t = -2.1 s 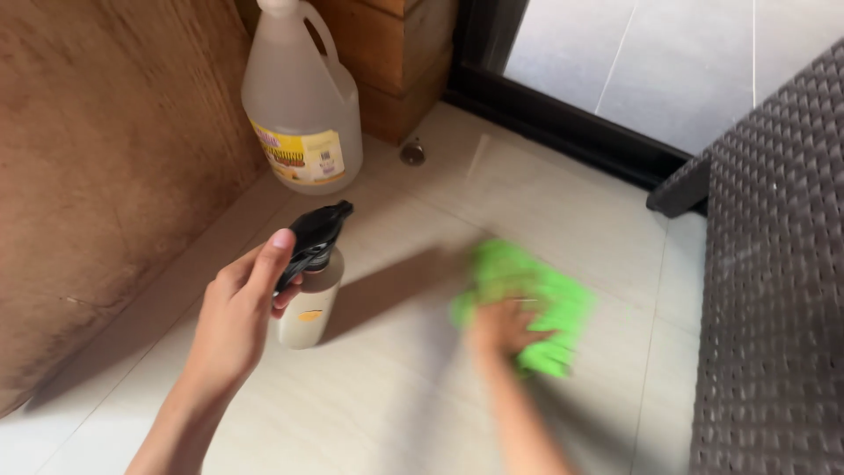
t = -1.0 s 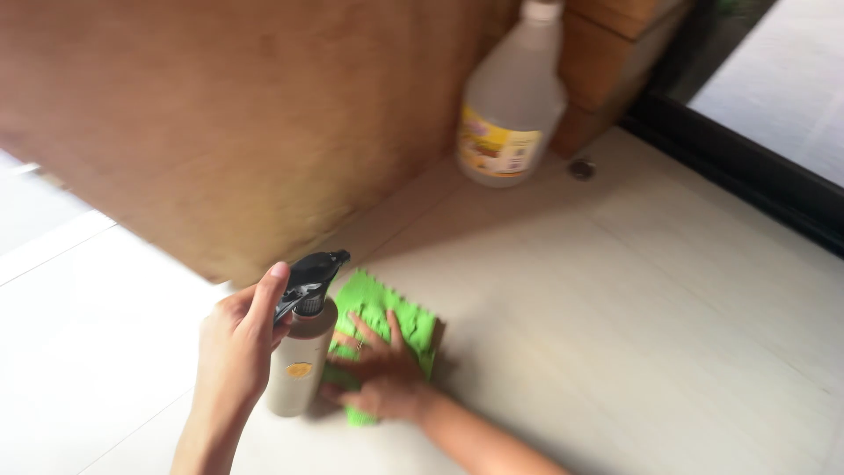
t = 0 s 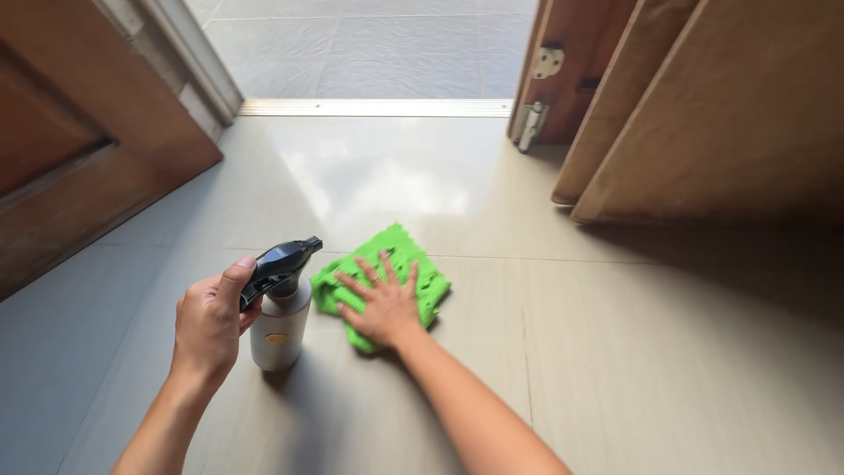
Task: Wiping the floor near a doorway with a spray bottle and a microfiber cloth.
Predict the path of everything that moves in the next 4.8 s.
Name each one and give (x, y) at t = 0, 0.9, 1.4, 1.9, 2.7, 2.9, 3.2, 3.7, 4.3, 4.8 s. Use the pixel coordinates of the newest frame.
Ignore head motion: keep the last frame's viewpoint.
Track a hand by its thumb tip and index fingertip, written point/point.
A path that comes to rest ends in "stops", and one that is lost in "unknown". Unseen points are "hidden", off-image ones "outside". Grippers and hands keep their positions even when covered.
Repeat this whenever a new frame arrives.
spray bottle with black trigger: (281, 309) (224, 347) (73, 397) outside (39, 431) (71, 429) (76, 418) (64, 417) (84, 391) (52, 397)
green microfiber cloth: (384, 288) (408, 354) (346, 334) (225, 398) (376, 330) (433, 316) (422, 299) (358, 290) (371, 244) (408, 243)
left hand: (255, 257)/(261, 313) (236, 290)/(244, 321) (54, 335)/(88, 376) outside (30, 378)/(33, 443) (71, 374)/(65, 434) (75, 372)/(72, 426) (63, 362)/(64, 423) (78, 340)/(68, 408) (43, 339)/(40, 410)
right hand: (342, 307)/(343, 273) (376, 383)/(366, 347) (321, 353)/(310, 320) (201, 432)/(187, 400) (360, 338)/(357, 318) (406, 321)/(411, 295) (385, 295)/(396, 269) (310, 297)/(316, 268) (326, 246)/(347, 214) (362, 240)/(378, 211)

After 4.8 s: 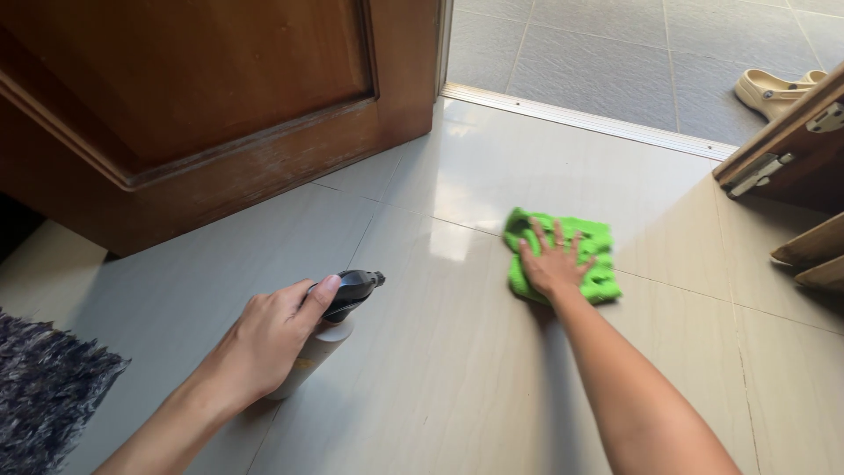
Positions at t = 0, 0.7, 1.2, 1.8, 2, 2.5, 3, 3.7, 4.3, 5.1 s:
spray bottle with black trigger: (326, 332) outside outside outside outside outside outside outside outside outside
green microfiber cloth: (562, 257) (211, 435) (156, 444) (467, 354) (472, 369) (558, 408) (495, 358) (289, 344) (288, 424) (383, 445)
left hand: (333, 276)/(306, 341) outside outside (103, 429)/outside (179, 423)/outside outside outside outside (56, 450)/outside (95, 429)/(142, 474)
right hand: (515, 244)/(532, 220) outside/(141, 465) outside/(102, 448) (424, 337)/(444, 307) (431, 359)/(447, 322) (516, 380)/(534, 350) (452, 344)/(471, 312) (230, 373)/(260, 323) (236, 468)/(233, 414) (355, 472)/(349, 417)

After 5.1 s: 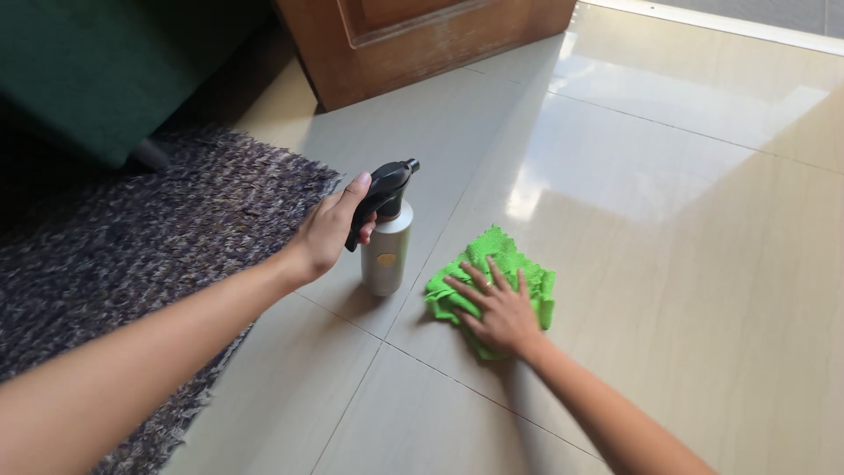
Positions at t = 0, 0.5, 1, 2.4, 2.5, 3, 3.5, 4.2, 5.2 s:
spray bottle with black trigger: (388, 228) (328, 236) (317, 256) (568, 281) (577, 277) (622, 270) (788, 355) (741, 461) outside
green microfiber cloth: (492, 290) (429, 267) (428, 253) outside (777, 391) (666, 286) outside outside (772, 453)
left hand: (361, 179)/(371, 227) (281, 205)/(317, 242) (275, 215)/(311, 256) (553, 230)/(532, 290) (559, 229)/(539, 288) (604, 220)/(579, 279) (795, 293)/(728, 347) (727, 411)/(692, 434) (510, 458)/outside
right hand: (467, 305)/(466, 266) (391, 282)/(391, 245) (400, 271)/(393, 235) (763, 391)/(798, 368) (713, 359)/(747, 336) (629, 276)/(644, 246) outside outside (717, 438)/(728, 400)

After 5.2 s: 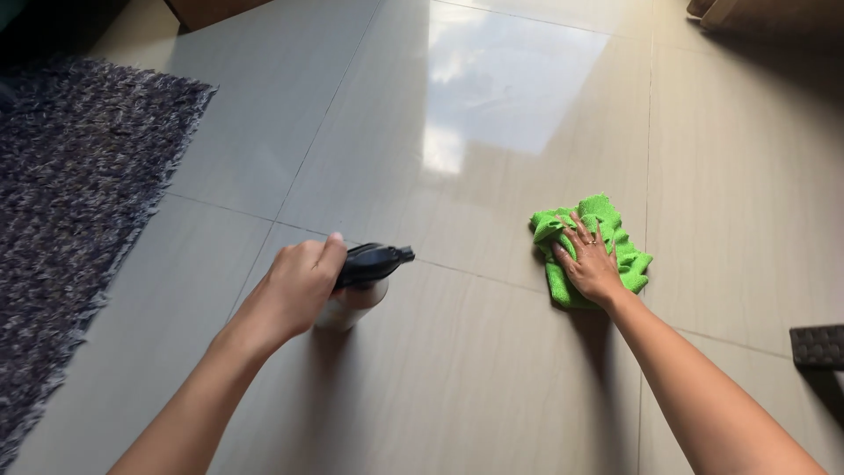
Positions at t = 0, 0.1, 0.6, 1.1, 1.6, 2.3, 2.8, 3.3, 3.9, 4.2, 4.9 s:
spray bottle with black trigger: (359, 288) (371, 302) (382, 329) (451, 392) (464, 308) (610, 306) (614, 301) (618, 321) (610, 326) (593, 314) (372, 315)
green microfiber cloth: (589, 253) (599, 284) (663, 413) (704, 425) (646, 359) (742, 407) (665, 371) (695, 394) (656, 369) (661, 332) (576, 304)
left hand: (338, 238)/(325, 297) (352, 241)/(340, 301) (428, 321)/(383, 353) (491, 383)/(434, 402) (426, 251)/(426, 317) (597, 250)/(566, 310) (605, 252)/(573, 305) (617, 273)/(574, 323) (601, 271)/(558, 325) (577, 266)/(540, 320) (313, 279)/(320, 340)
right hand: (554, 254)/(561, 228) (563, 281)/(569, 246) (626, 396)/(642, 354) (669, 397)/(698, 363) (595, 344)/(623, 312) (709, 389)/(737, 373) (635, 376)/(665, 349) (663, 382)/(692, 356) (628, 372)/(634, 330) (619, 325)/(639, 288) (542, 315)/(540, 282)

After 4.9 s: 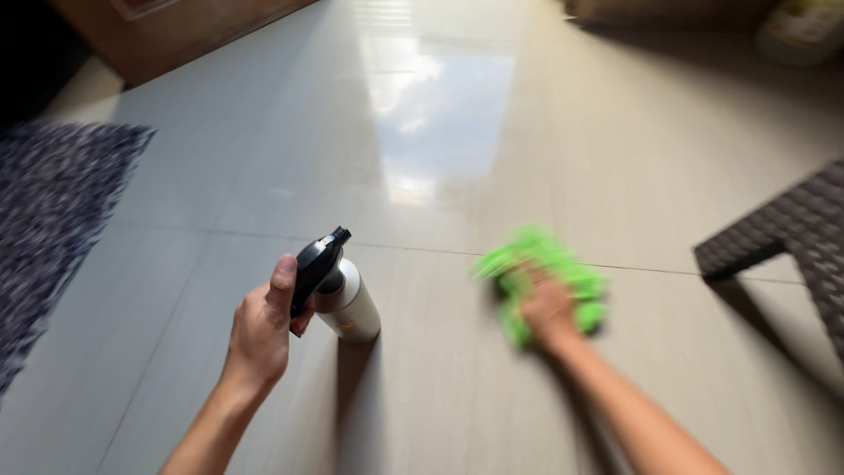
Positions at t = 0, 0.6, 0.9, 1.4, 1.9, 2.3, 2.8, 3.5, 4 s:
spray bottle with black trigger: (339, 288) (231, 300) (199, 293) (177, 310) (78, 345) outside outside (101, 381) (263, 378)
green microfiber cloth: (542, 285) (429, 244) (456, 212) (538, 268) (312, 249) (380, 191) (183, 340) (112, 429) (208, 364)
left hand: (282, 255)/(298, 318) (148, 279)/(196, 333) (114, 279)/(167, 332) (93, 293)/(146, 347) outside/(49, 381) outside outside (50, 310)/(116, 336) (225, 333)/(220, 307)
right hand: (512, 299)/(505, 268) (404, 250)/(398, 227) (407, 219)/(423, 189) (486, 268)/(501, 235) (304, 267)/(303, 242) (342, 202)/(351, 176) (137, 400)/(124, 366) (39, 329)/(86, 339) (277, 273)/(278, 325)

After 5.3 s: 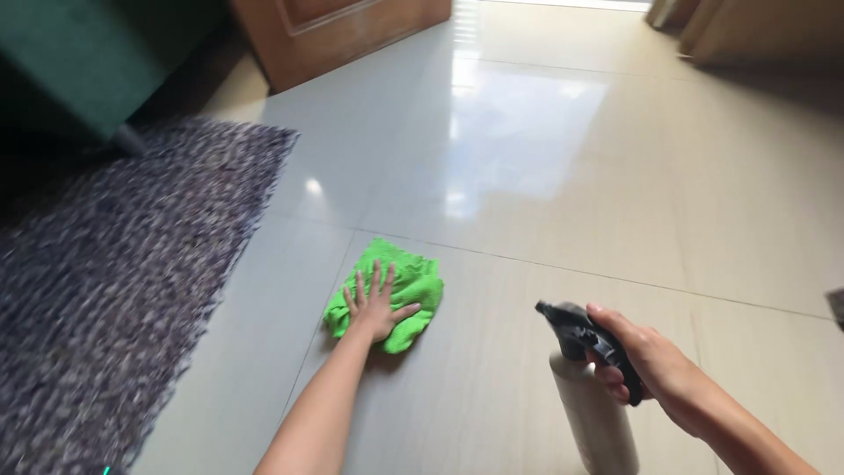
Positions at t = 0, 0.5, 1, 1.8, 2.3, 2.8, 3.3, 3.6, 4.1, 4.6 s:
spray bottle with black trigger: (585, 381) (640, 403) (628, 390) (574, 265) (531, 261) (533, 275) (534, 273) (541, 281) (625, 340) (755, 396)
green microfiber cloth: (385, 294) (492, 321) (411, 266) (380, 284) (344, 299) (423, 304) (431, 371) (295, 349) (446, 296) (553, 338)
left hand: (420, 310)/(394, 265) (522, 343)/(517, 292) (450, 262)/(430, 238) (415, 283)/(395, 253) (370, 318)/(369, 286) (445, 317)/(444, 279) (436, 376)/(430, 331) (326, 332)/(299, 317) (483, 306)/(473, 278) (582, 360)/(576, 320)
right hand: (595, 306)/(595, 364) (667, 341)/(661, 394) (652, 329)/(645, 391) (608, 245)/(609, 293) (576, 243)/(553, 274) (576, 264)/(561, 294) (568, 258)/(559, 294) (575, 267)/(564, 305) (667, 303)/(654, 355) (810, 357)/(785, 419)

